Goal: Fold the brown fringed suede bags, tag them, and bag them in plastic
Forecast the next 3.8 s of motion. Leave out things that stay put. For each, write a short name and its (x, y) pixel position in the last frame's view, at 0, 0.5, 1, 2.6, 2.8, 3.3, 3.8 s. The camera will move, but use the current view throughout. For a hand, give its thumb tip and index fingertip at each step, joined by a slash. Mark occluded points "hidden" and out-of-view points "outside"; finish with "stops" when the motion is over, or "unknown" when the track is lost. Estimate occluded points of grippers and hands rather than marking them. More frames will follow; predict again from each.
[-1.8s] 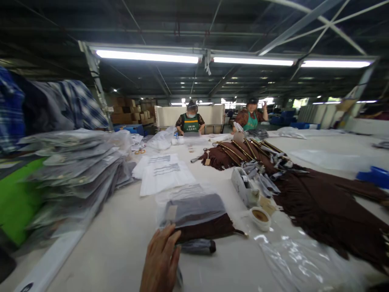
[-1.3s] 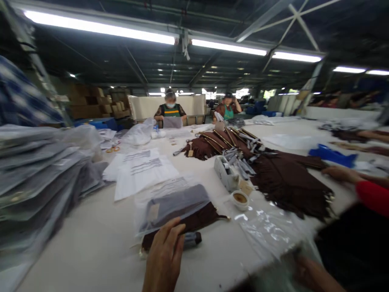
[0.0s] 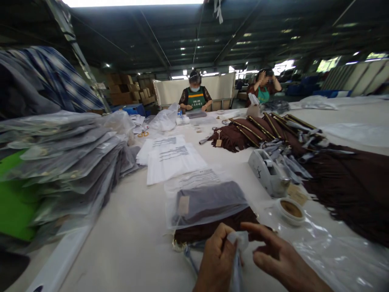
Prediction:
brown fringed suede bag: (211, 211) (211, 211) (211, 211) hidden (215, 209) (213, 200) (203, 199)
frosted plastic bag with printed text: (205, 197) (205, 197) (205, 197) (208, 197) (208, 196) (203, 194) (194, 199)
small clear plastic bag: (238, 255) (242, 249) (299, 225) hidden hidden hidden hidden
left hand: (237, 236)/(239, 249) (225, 250)/(223, 265) (202, 214)/(206, 216) (168, 231)/(170, 223) (168, 229)/(172, 224) (170, 241)/(172, 231) (231, 236)/(240, 225)
right hand: (252, 250)/(243, 230) (253, 223)/(252, 227) (291, 226)/(296, 220) unknown

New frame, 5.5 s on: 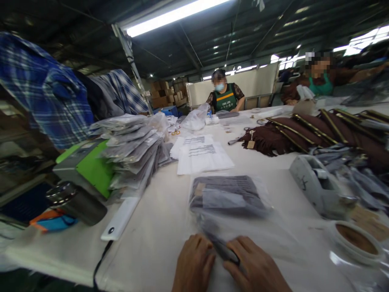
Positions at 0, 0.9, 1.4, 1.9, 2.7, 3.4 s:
brown fringed suede bag: (226, 197) (216, 192) (209, 177) (219, 194) stops
frosted plastic bag with printed text: (228, 215) (228, 208) (226, 207) (224, 206) (226, 223) (232, 227)
left hand: (206, 253)/(211, 251) (228, 250)/(223, 236) unknown
right hand: (228, 264)/(225, 257) (226, 225)/(220, 225) (221, 203)/(214, 200) (267, 222)/(264, 209) (273, 253)/(266, 247) (305, 249)/(287, 242)

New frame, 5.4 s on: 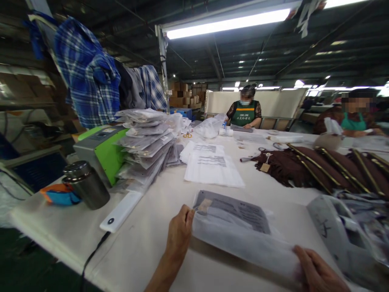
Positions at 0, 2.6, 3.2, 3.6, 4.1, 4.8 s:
frosted plastic bag with printed text: (237, 231) (225, 221) (232, 227) (230, 229) (230, 227) (225, 221)
left hand: (190, 210)/(191, 219) (233, 253)/(240, 232) (241, 264)/(244, 234) (245, 270)/(244, 235) (241, 268)/(244, 236) (233, 242)/(231, 222)

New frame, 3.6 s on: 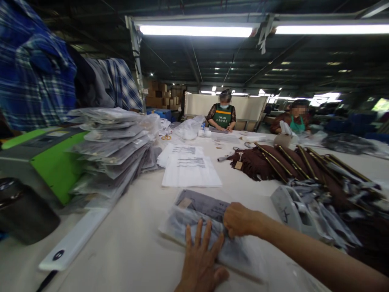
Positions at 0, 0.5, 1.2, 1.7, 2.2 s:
frosted plastic bag with printed text: (210, 231) (209, 229) (205, 224) (205, 224) (209, 229)
left hand: (224, 271)/(222, 235) (221, 269)/(222, 236) (212, 244)/(210, 225) (213, 245)/(216, 228) (227, 269)/(219, 231)
right hand: (232, 232)/(232, 236) (237, 207)/(234, 201) (311, 215)/(312, 214) (334, 247)/(340, 255) unknown

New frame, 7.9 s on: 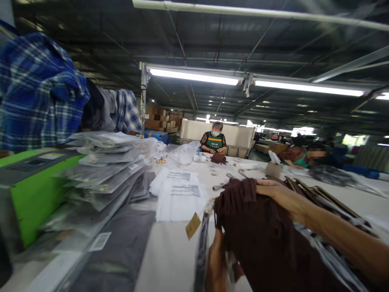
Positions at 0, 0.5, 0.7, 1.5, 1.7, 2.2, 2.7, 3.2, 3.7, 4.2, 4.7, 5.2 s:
brown fringed suede bag: (267, 239) outside outside outside outside outside (250, 277) outside outside outside outside outside
left hand: (219, 230)/(234, 231) (197, 283)/(201, 275) outside/(202, 288) outside/(160, 287) outside/(158, 288) (185, 273)/(189, 274) (202, 263)/(214, 227) (188, 263)/(188, 255) outside outside outside outside/(171, 284)
right hand: (246, 189)/(241, 185) (221, 228)/(216, 223) outside outside outside outside/(231, 281) (262, 257)/(260, 258) (272, 250)/(276, 252) unknown

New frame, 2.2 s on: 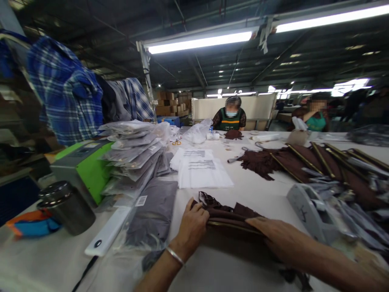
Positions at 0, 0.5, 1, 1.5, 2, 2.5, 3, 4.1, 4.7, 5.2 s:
brown fringed suede bag: (237, 231) (258, 220) (260, 233) (241, 236) (235, 245) (244, 249) (244, 249) (248, 240) (256, 243) (255, 241)
left hand: (205, 219)/(208, 220) (216, 210)/(225, 186) (205, 210)/(205, 206) (212, 246)/(213, 242) (199, 265)/(205, 258) (172, 268)/(189, 247) (187, 237)/(196, 225) (191, 243)/(193, 235) (242, 263)/(243, 254) (197, 229)/(197, 224)
right hand: (271, 242)/(244, 224) (269, 205)/(268, 206) (278, 200)/(282, 201) unknown

